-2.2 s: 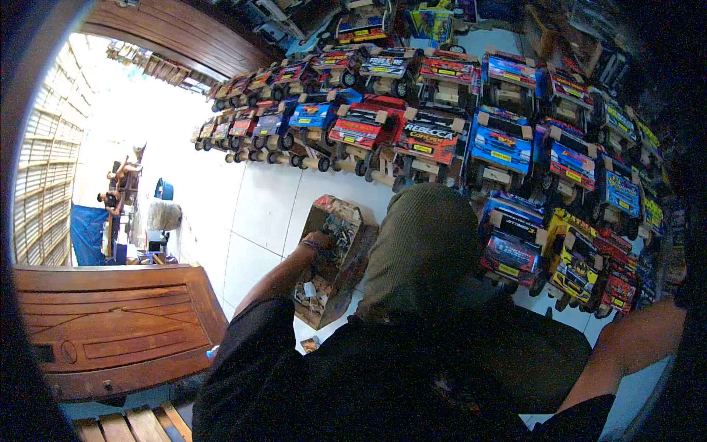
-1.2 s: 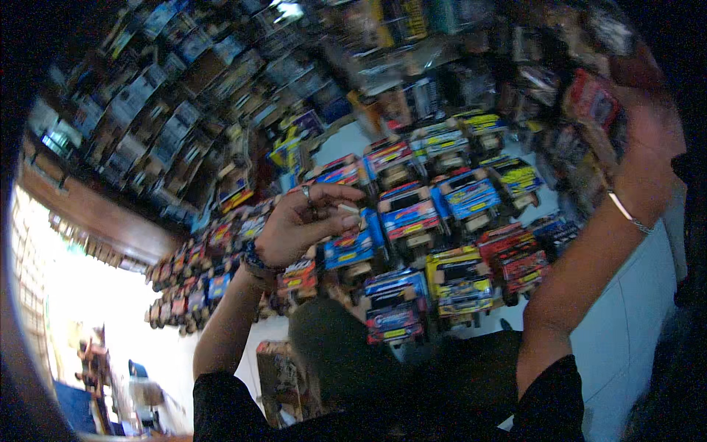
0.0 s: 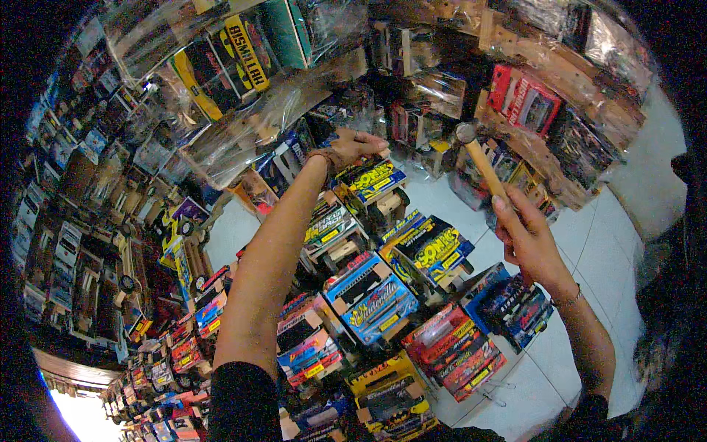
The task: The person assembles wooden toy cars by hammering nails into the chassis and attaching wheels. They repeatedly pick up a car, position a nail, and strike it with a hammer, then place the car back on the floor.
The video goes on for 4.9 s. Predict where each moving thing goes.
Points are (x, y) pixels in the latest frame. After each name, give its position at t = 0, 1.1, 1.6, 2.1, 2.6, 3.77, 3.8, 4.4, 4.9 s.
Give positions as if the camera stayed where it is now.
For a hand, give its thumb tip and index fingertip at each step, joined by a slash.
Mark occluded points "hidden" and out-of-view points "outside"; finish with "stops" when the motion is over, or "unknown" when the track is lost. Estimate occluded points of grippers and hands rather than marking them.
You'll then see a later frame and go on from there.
hammer with wooden handle: (486, 171) (428, 161) (423, 161) (421, 160) (405, 165) (395, 152) (394, 164) (395, 158) (393, 151)
right hand: (498, 200)/(490, 197) (435, 179)/(439, 168) (429, 178)/(433, 166) (431, 177)/(434, 171) (426, 183)/(414, 159) (421, 181)/(401, 154) (421, 182)/(401, 156) (423, 172)/(399, 153) (416, 165)/(393, 147)

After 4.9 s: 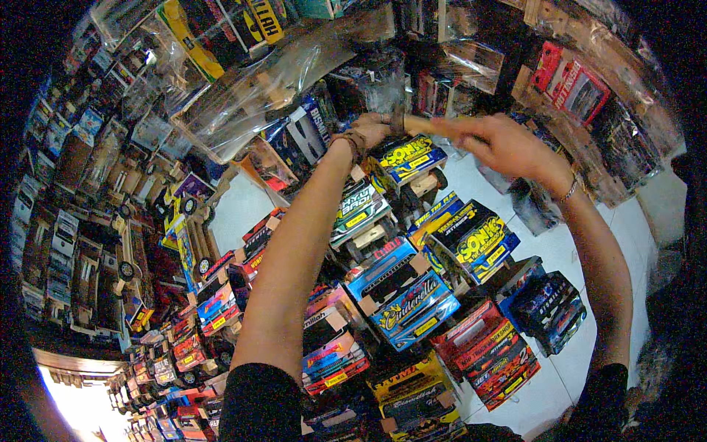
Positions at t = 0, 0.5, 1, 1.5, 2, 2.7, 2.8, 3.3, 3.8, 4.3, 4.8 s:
hammer with wooden handle: (431, 126) (451, 99) (581, 205) hidden hidden (482, 377) (481, 357) (514, 392) (581, 309) (545, 264) (473, 176)
small wooden mirror piece with nail: hidden hidden hidden hidden hidden outside outside (171, 413) (374, 151) (380, 153) (378, 161)
left hand: (404, 130)/(399, 131) (411, 127)/(409, 128) (348, 148)/(350, 133) outside outside outside outside (173, 424)/(166, 404) (376, 152)/(366, 143) (381, 153)/(378, 153) (381, 152)/(379, 154)
right hand: (458, 145)/(431, 121) (482, 131)/(460, 102) (584, 262)/(581, 225) outside/(527, 385) outside/(478, 431) (497, 426)/(494, 371) (492, 417)/(491, 365) (509, 434)/(514, 379) (570, 366)/(582, 304) (549, 316)/(552, 261) (483, 207)/(479, 169)

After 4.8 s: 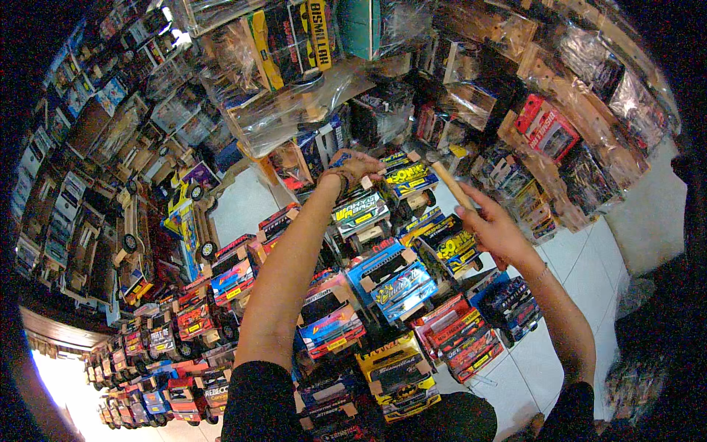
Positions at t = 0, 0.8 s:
hammer with wooden handle: (454, 189) (425, 167)
right hand: (459, 212)/(459, 185) (439, 186)/(426, 157)

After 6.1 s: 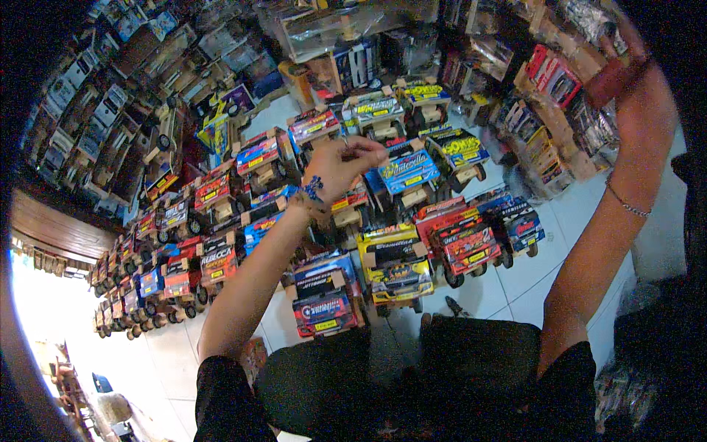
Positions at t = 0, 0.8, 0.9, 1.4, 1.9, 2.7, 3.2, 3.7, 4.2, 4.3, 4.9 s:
hammer with wooden handle: hidden (536, 121) (532, 126) (508, 149) (495, 153) (493, 147) (489, 143) (475, 154) hidden hidden hidden
small wooden mirror piece with nail: (387, 156) (436, 144) (433, 145) (437, 144) (438, 143) (439, 144) (439, 143) (440, 144) hidden hidden hidden
left hand: (382, 158)/(379, 156) (438, 141)/(434, 137) (436, 141)/(431, 137) (440, 142)/(432, 137) (437, 140)/(433, 135) (440, 140)/(435, 140) (442, 140)/(439, 138) (441, 140)/(436, 138) (313, 193)/(319, 184) (230, 275)/(235, 269) (239, 373)/(234, 371)

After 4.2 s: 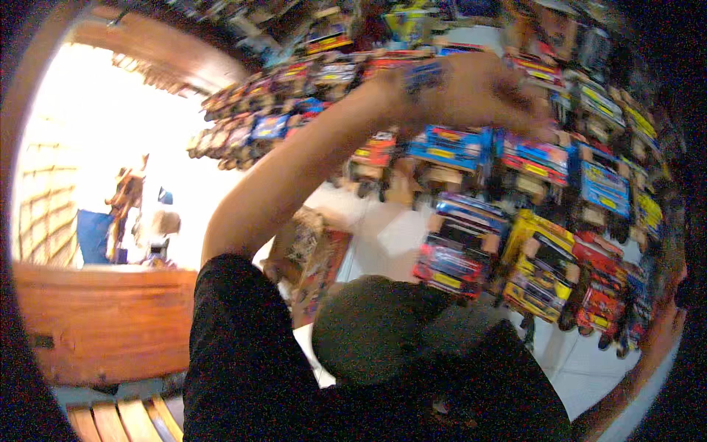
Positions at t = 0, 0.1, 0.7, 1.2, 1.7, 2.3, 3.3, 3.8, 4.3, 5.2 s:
hammer with wooden handle: hidden hidden hidden hidden hidden hidden (677, 282) (673, 255) (671, 231) (664, 220)
small wooden mirror piece with nail: hidden hidden hidden (283, 227) (418, 157) (680, 210) (663, 198) stops
left hand: (533, 137)/(533, 131) (382, 160)/(387, 158) (307, 251)/(304, 246) (279, 231)/(283, 223) (399, 167)/(409, 152) (667, 193)/(665, 189) (654, 188)/(652, 190) (656, 189)/(654, 190) (653, 186)/(651, 188) (651, 185)/(649, 187)

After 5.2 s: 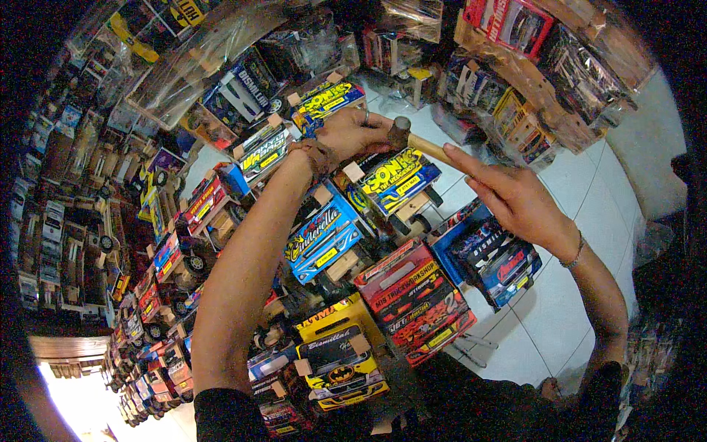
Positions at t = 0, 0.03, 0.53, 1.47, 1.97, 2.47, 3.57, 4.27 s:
hammer with wooden handle: (433, 150) (433, 152) (440, 136) (474, 105) hidden hidden (538, 234) (535, 277)
small wooden mirror piece with nail: hidden hidden hidden hidden hidden hidden (262, 343) (449, 275)
left hand: (395, 135)/(400, 134) (396, 136)/(400, 134) (396, 140)/(402, 135) (403, 132)/(400, 129) (184, 418)/(193, 416) (256, 427)/(250, 428) (255, 359)/(259, 338) (451, 275)/(446, 263)
right hand: (479, 188)/(453, 152) (479, 191)/(453, 155) (481, 178)/(457, 138) (510, 158)/(496, 112) unknown

